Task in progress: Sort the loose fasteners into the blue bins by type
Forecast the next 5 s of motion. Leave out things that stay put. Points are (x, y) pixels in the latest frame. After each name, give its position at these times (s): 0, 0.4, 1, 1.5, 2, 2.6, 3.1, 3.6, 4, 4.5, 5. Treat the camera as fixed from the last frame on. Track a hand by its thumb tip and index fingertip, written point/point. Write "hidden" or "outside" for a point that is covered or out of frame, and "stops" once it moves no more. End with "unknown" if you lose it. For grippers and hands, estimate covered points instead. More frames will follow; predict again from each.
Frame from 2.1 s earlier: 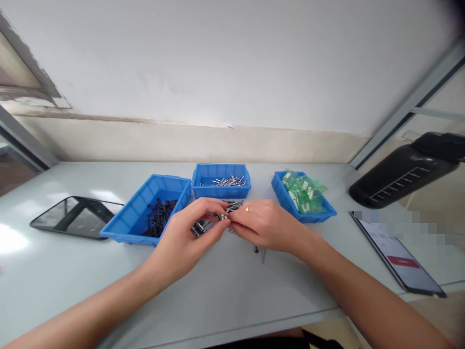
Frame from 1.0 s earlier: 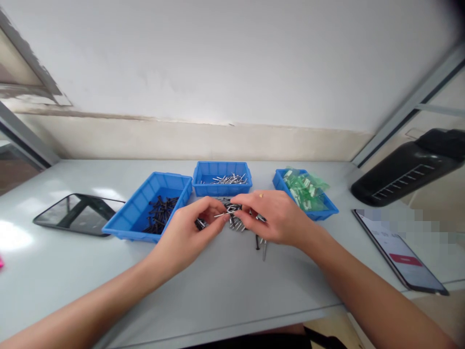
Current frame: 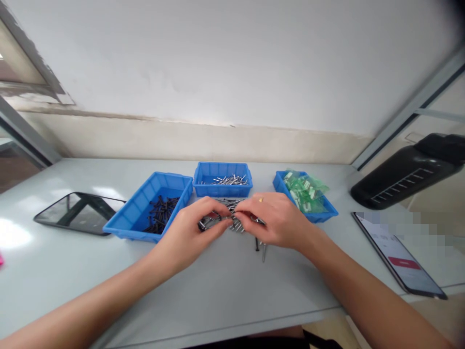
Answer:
silver screw: (232, 215) (226, 222) (227, 217) (229, 219) (231, 215) (227, 216) (221, 215) (231, 205) (233, 195) hidden hidden
left hand: (229, 221)/(229, 220) (231, 228)/(231, 233) (227, 220)/(229, 218) (230, 223)/(230, 226) (230, 221)/(227, 223) (226, 221)/(228, 217) (228, 219)/(227, 217) (222, 211)/(224, 211) (225, 220)/(227, 204) (226, 238)/(228, 236) (224, 235)/(225, 234)
right hand: (240, 217)/(237, 216) (236, 226)/(231, 226) (232, 223)/(233, 226) (239, 220)/(236, 221) (241, 217)/(237, 216) (231, 223)/(233, 225) (236, 219)/(229, 215) (240, 212)/(235, 208) (246, 201)/(241, 200) (246, 196)/(239, 172) (237, 216)/(233, 215)

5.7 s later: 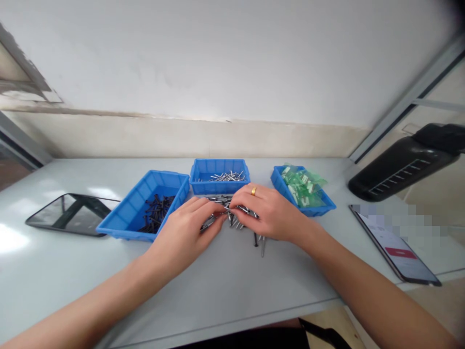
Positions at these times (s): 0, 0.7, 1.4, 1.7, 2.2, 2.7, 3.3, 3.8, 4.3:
silver screw: (227, 208) (226, 213) (226, 212) (228, 223) (224, 222) (220, 223) (224, 213) (223, 218) (222, 213)
left hand: (222, 220)/(223, 220) (223, 220)/(226, 216) (223, 219)/(225, 215) (227, 228)/(229, 229) (226, 225)/(228, 226) (225, 227)/(228, 228) (225, 218)/(227, 212) (225, 222)/(229, 221) (222, 219)/(229, 211)
right hand: (237, 213)/(231, 214) (231, 219)/(232, 223) (245, 216)/(240, 219) (237, 225)/(232, 225) (234, 226)/(232, 227) (233, 236)/(227, 235) (236, 218)/(231, 214) (237, 222)/(231, 222) (229, 225)/(222, 221)

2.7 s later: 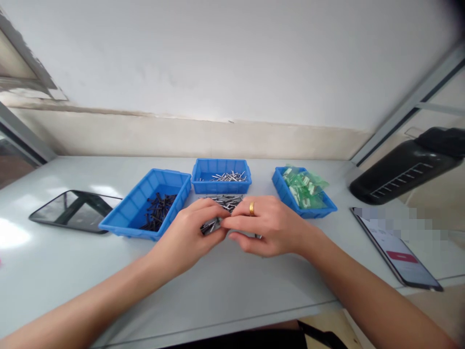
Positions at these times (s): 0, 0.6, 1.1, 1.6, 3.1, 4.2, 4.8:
silver screw: (222, 222) (226, 212) (224, 217) (224, 212) (227, 207) (223, 208) (231, 208)
left hand: (226, 226)/(229, 227) (227, 217)/(228, 212) (227, 221)/(230, 221) (224, 218)/(230, 211) (223, 213)/(226, 209) (224, 215)/(226, 211) (226, 216)/(229, 215)
right hand: (235, 235)/(228, 234) (238, 218)/(233, 213) (238, 221)/(233, 222) (231, 224)/(224, 220) (237, 212)/(234, 214) (240, 208)/(234, 207) (240, 210)/(235, 208)

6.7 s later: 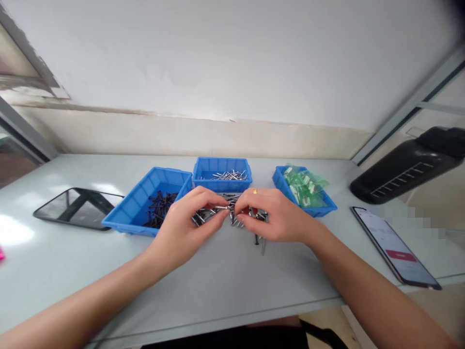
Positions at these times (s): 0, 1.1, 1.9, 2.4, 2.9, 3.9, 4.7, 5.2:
left hand: (225, 213)/(226, 210) (227, 214)/(232, 211) (227, 233)/(231, 229) (223, 227)/(225, 229) (225, 230)/(227, 229) (229, 218)/(230, 220) (225, 214)/(226, 213) (230, 222)/(233, 225)
right hand: (241, 219)/(239, 221) (241, 222)/(229, 212) (244, 191)/(239, 166) (239, 222)/(235, 223) (237, 216)/(237, 222) (234, 210)/(233, 211) (233, 221)/(232, 224) (239, 214)/(238, 218)

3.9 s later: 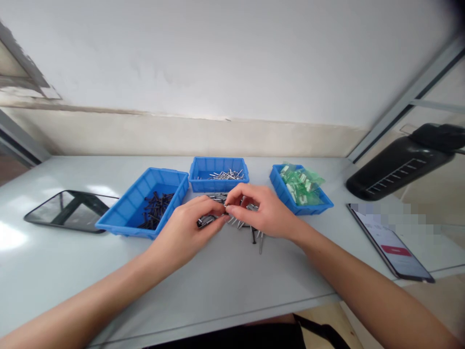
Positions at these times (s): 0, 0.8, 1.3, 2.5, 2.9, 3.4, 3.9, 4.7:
left hand: (226, 218)/(227, 220) (221, 214)/(222, 213) (227, 221)/(230, 225) (221, 213)/(222, 209) (218, 211)/(220, 205) (223, 219)/(224, 222) (219, 213)/(221, 212) (224, 219)/(224, 221)
right hand: (231, 210)/(229, 211) (229, 221)/(229, 224) (235, 214)/(235, 217) (234, 208)/(229, 211) (234, 206)/(229, 209) (234, 211)/(231, 213) (232, 217)/(230, 222) (235, 213)/(230, 213)

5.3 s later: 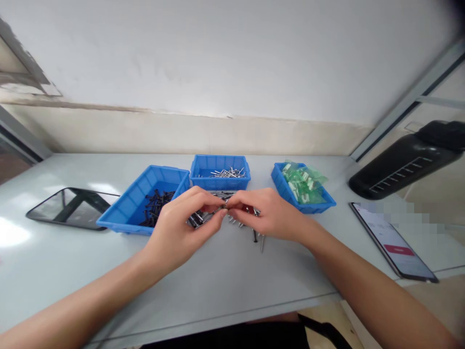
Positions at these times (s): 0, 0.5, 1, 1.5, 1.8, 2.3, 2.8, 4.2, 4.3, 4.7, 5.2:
black screw: (224, 206) (227, 207) (227, 204) (225, 213) (227, 210) (228, 210) (227, 208) (232, 211) (226, 206) (223, 203) hidden
left hand: (222, 213)/(224, 210) (223, 216)/(226, 213) (222, 214)/(224, 213) (222, 219)/(219, 227) (224, 215)/(222, 220) (222, 217)/(225, 217) (223, 215)/(225, 216) (224, 218)/(234, 211) (220, 211)/(228, 205) (221, 210)/(223, 206) (186, 185)/(190, 182)
right hand: (234, 214)/(229, 216) (233, 216)/(228, 220) (237, 207)/(233, 207) (233, 219)/(223, 216) (235, 215)/(233, 213) (240, 214)/(227, 209) (235, 216)/(227, 209) (232, 216)/(228, 222) (233, 215)/(228, 220) (238, 205)/(232, 205) (234, 207)/(229, 206)

